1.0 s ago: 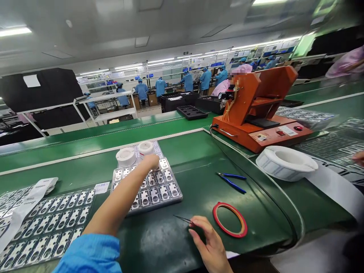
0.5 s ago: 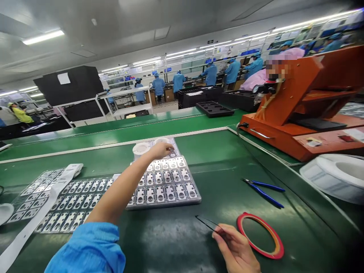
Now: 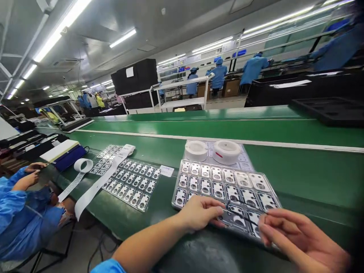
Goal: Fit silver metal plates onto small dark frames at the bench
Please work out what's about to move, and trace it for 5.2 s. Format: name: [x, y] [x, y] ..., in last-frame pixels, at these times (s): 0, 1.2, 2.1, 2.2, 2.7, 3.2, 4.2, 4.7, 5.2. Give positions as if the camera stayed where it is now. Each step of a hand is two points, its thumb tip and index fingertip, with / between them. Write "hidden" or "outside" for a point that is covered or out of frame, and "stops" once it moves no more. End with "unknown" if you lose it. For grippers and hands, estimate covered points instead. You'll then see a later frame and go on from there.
left hand: [230, 210]/[227, 213] [217, 214]/[221, 204] [221, 218]/[226, 212] [221, 218]/[226, 212] [221, 218]/[226, 211] [222, 218]/[227, 212] [222, 217]/[226, 211] stops

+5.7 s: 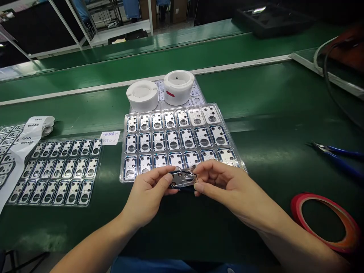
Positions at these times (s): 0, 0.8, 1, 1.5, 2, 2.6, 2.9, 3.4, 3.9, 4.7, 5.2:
small dark frame: [183, 178] [177, 172] [166, 164] [182, 170] [180, 173] [185, 182] [187, 194] [185, 215] [183, 215] [178, 203] [176, 207]
silver metal plate: [181, 180] [176, 174] [164, 167] [181, 171] [179, 175] [185, 184] [187, 197] [185, 218] [183, 219] [177, 207] [176, 208]
left hand: [176, 174]/[178, 167] [165, 170]/[170, 167] [154, 166]/[158, 161] [168, 173]/[170, 174] [177, 181]/[179, 194] [181, 187]/[180, 201] [180, 186]/[176, 202] [183, 190]/[178, 205] [181, 191]/[176, 205] [169, 186]/[161, 205] [170, 182]/[166, 200]
right hand: [192, 183]/[192, 176] [197, 183]/[193, 167] [203, 190]/[195, 170] [172, 191]/[173, 203] [186, 186]/[194, 206] [190, 179]/[202, 201] [191, 179]/[199, 198] [183, 193]/[196, 210] [182, 193]/[189, 209] [177, 208]/[194, 230] [172, 204]/[185, 210]

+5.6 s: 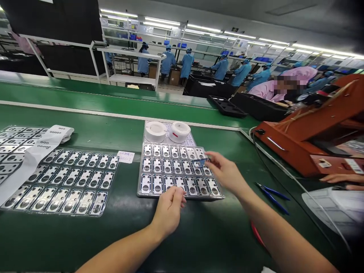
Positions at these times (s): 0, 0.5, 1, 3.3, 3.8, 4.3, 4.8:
small dark frame: [200, 162] [197, 150] hidden hidden hidden hidden hidden
silver metal plate: [200, 162] [197, 151] hidden hidden hidden hidden hidden
left hand: [181, 189]/[187, 197] [200, 221]/[198, 229] [202, 230]/[199, 232] unknown
right hand: [201, 163]/[200, 160] [190, 147]/[190, 146] [188, 148]/[188, 150] [317, 247]/[321, 248] outside outside [215, 256]/[217, 246]

